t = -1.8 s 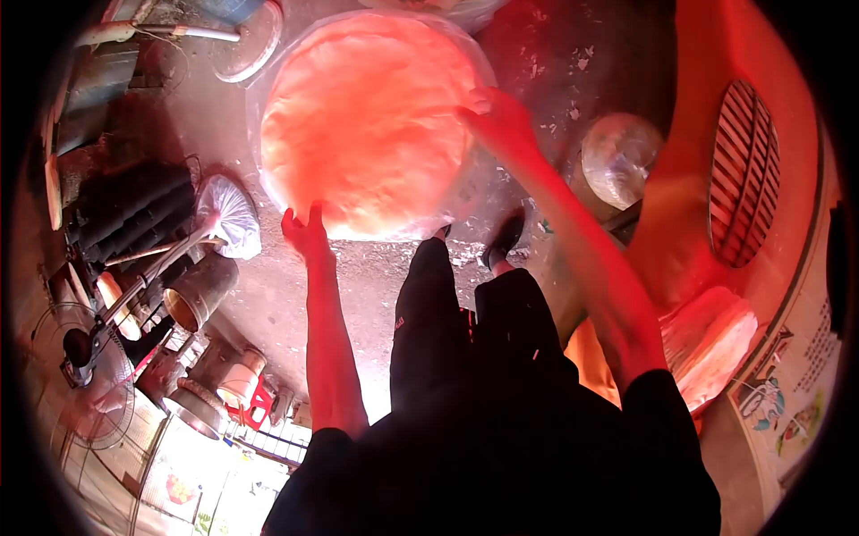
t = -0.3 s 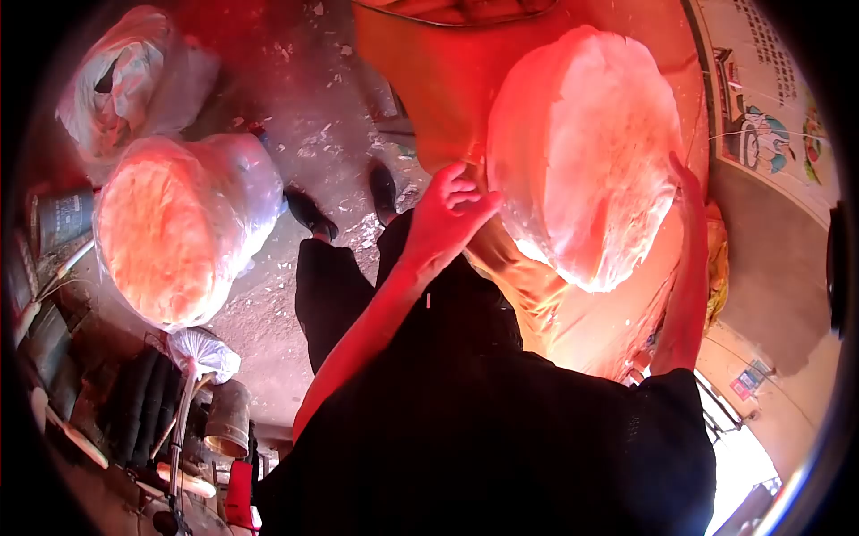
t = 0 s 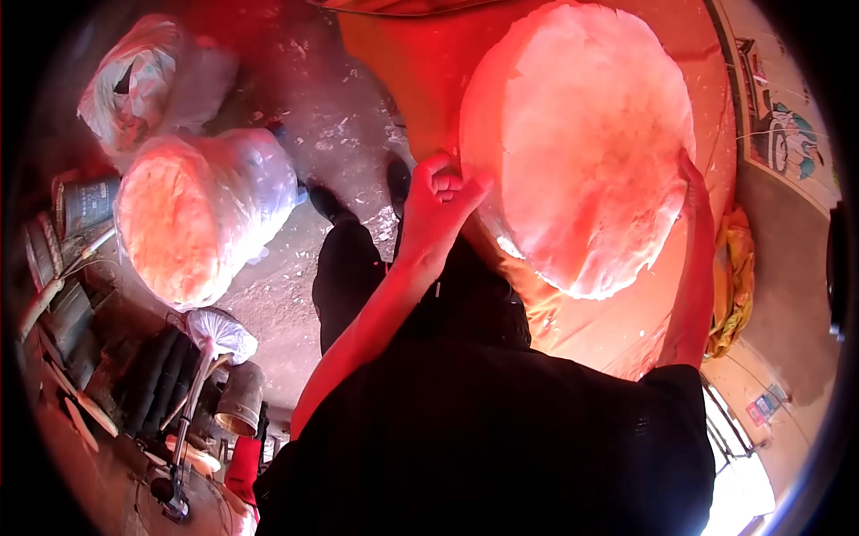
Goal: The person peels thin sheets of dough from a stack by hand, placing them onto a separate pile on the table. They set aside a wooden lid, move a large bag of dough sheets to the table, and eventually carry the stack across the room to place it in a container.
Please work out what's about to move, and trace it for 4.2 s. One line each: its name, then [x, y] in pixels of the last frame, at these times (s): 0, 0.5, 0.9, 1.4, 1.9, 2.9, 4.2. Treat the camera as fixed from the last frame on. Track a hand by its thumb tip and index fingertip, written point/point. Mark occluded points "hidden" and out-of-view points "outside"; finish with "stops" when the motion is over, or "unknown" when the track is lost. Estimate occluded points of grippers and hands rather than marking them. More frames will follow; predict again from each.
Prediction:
round stack of dough sheets: [584, 150] [588, 145] [586, 144] [542, 153] [493, 171] [169, 250] [170, 246]
left hand: [488, 180]/[454, 162] [484, 162]/[482, 184] [480, 156]/[483, 178] [409, 100]/[431, 112] [315, 187]/[349, 189] [142, 302]/[149, 290] [154, 299]/[159, 284]
right hand: [683, 148]/[670, 142] [681, 151]/[673, 144] [683, 160]/[671, 152] [648, 203]/[633, 191] [635, 205]/[625, 189] [150, 192]/[158, 174] [199, 158]/[195, 163]

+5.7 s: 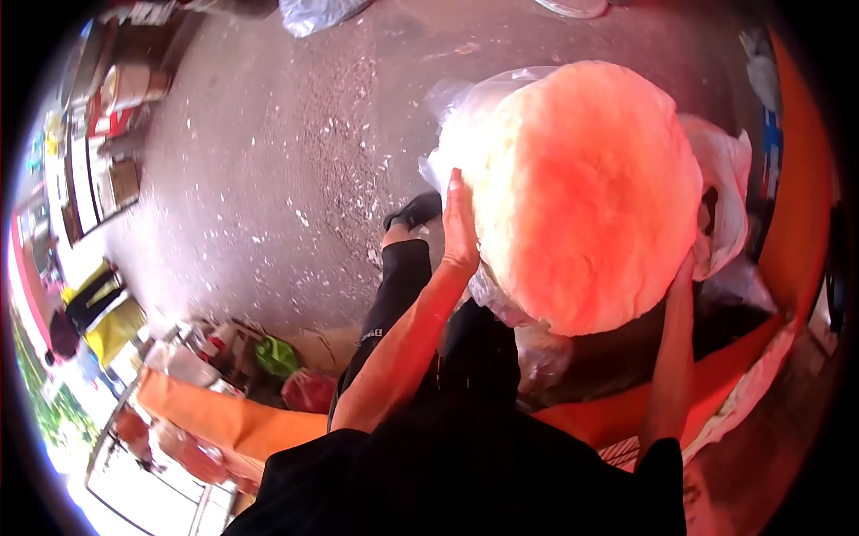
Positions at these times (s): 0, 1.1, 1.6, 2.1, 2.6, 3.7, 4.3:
round stack of dough sheets: [588, 197] [576, 191] [555, 175] [548, 167] stops
large clear plastic bag of dough sheets: [463, 141] [463, 141] [463, 141] [472, 292] [459, 276] [429, 289] [453, 315]
left hand: [451, 183]/[461, 170] [548, 143]/[528, 88] [504, 131]/[490, 85] [459, 218]/[458, 211] [455, 247]/[452, 239] [509, 42]/[512, 52] [563, 64]/[562, 77]
right hand: [694, 225]/[672, 213] [680, 288]/[673, 272] [601, 440]/[597, 438] [539, 347]/[528, 348] [561, 351]/[550, 354] [673, 261]/[669, 253] [689, 216]/[685, 214]

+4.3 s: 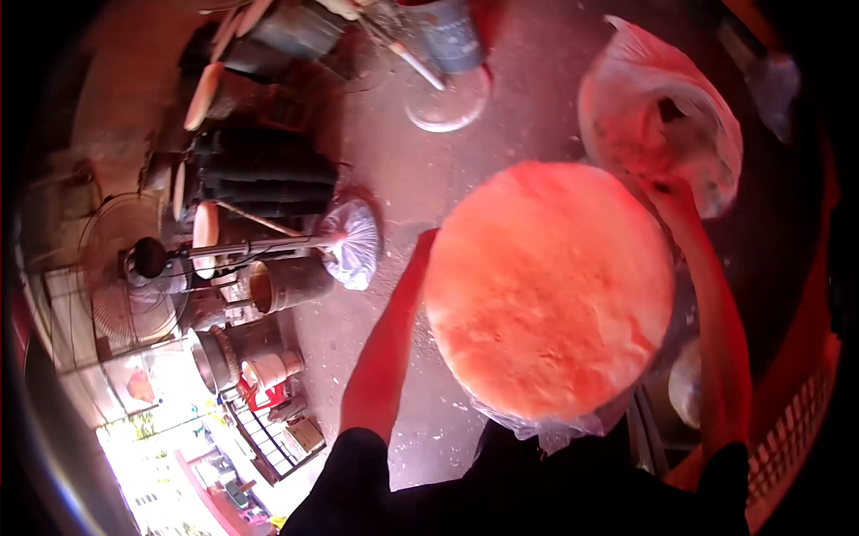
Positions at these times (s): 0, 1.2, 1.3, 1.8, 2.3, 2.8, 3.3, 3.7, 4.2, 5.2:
round slatted wooden lid: [788, 435] [788, 435] [788, 435] [692, 352] [588, 340] [601, 316] [617, 286] stops
large clear plastic bag of dough sheets: [553, 426] [536, 372] stops
left hand: [450, 232]/[462, 234] [407, 309]/[413, 310] [416, 336]/[420, 338] [397, 347]/[399, 351] [567, 395]/[586, 351] [581, 400]/[593, 333] [730, 226]/[725, 210] [791, 118]/[787, 110] unknown
right hand: [641, 189]/[638, 190] [763, 438]/[755, 412] [770, 449]/[772, 423] [675, 451]/[665, 437] [632, 447]/[626, 441] unknown

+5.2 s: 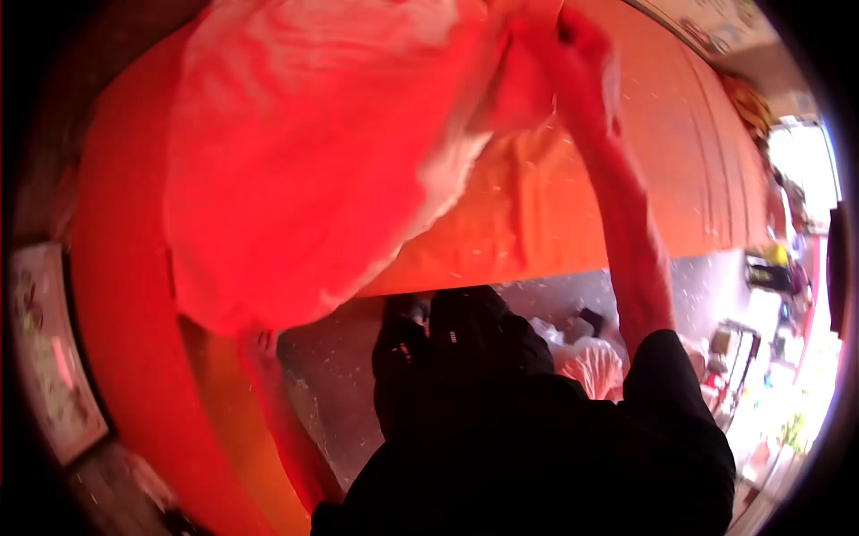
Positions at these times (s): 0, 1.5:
pale cloth cover: [322, 154] [220, 110]
left hand: [245, 332]/[247, 319] [210, 218]/[206, 183]
right hand: [506, 43]/[504, 41] [365, 156]/[366, 153]

